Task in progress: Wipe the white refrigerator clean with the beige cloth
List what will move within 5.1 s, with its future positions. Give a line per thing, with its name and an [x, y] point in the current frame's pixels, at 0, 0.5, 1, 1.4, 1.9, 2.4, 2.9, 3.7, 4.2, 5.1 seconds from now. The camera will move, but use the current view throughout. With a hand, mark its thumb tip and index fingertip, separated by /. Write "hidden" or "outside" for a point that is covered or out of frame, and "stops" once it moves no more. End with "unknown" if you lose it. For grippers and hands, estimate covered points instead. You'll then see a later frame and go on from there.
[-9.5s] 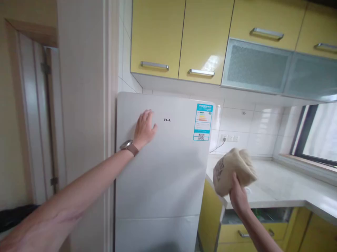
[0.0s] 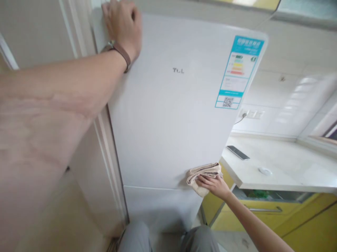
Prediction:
beige cloth: [203, 176] [230, 82] [232, 44] [228, 45] [223, 56] [219, 67] [214, 79] [212, 92] [209, 101] [206, 112]
left hand: [143, 26]/[137, 22] [141, 6]/[141, 25] [141, 11]/[145, 24] [146, 3]/[143, 25] [142, 1]/[143, 25] [145, 5]/[146, 22] [142, 10]/[149, 25] [138, 12]/[142, 21] [141, 11]/[141, 20] [142, 10]/[141, 19]
right hand: [210, 183]/[196, 182] [220, 101]/[219, 79] [213, 38]/[221, 21] [212, 44]/[222, 22] [209, 61]/[219, 31] [205, 75]/[213, 47] [202, 89]/[209, 63] [198, 102]/[206, 80] [198, 110]/[203, 90] [195, 122]/[199, 103]

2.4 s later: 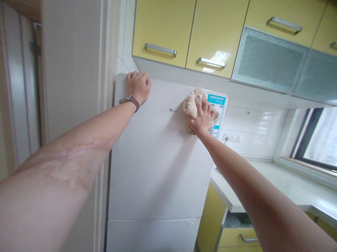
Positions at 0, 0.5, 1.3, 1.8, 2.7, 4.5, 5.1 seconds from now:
beige cloth: [200, 110] [198, 117] [197, 125] [196, 131] [194, 139] [190, 171] [187, 202]
right hand: [191, 114]/[196, 99] [190, 123]/[194, 107] [188, 131]/[192, 117] [188, 138]/[191, 123] [187, 147]/[188, 132] [180, 179]/[182, 165] [180, 212]/[176, 201]

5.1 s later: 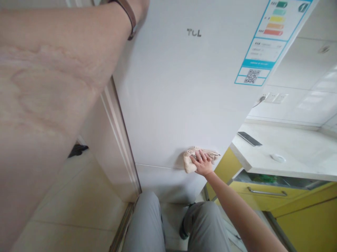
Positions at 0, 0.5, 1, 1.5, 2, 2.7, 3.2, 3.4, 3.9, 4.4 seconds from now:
beige cloth: [200, 159] [190, 163] [212, 66] outside [215, 8] [204, 46] [199, 55] [198, 61] [196, 65] [196, 69]
right hand: [193, 166]/[190, 157] [187, 169]/[181, 168] [207, 81]/[191, 62] outside [190, 38]/outside [182, 68]/[185, 34] [181, 78]/[182, 47] [180, 82]/[180, 52] [180, 87]/[179, 59] [179, 90]/[178, 63]

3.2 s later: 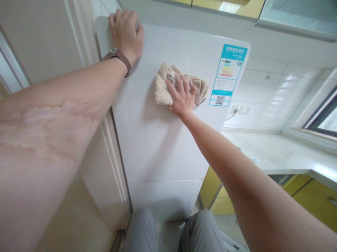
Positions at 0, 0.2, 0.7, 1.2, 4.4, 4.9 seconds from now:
beige cloth: [181, 86] [180, 90] [179, 93] [179, 95] [172, 143] [167, 160]
right hand: [168, 101]/[167, 81] [168, 104]/[167, 84] [168, 108]/[166, 88] [167, 110]/[166, 91] [164, 151]/[159, 141] [163, 166]/[156, 162]

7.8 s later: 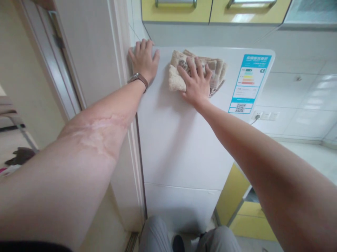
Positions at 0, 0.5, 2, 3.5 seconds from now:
beige cloth: [196, 73] [191, 91] [181, 126] [176, 139]
right hand: [180, 89]/[179, 67] [176, 105]/[173, 87] [174, 139]/[166, 123] [172, 150]/[163, 137]

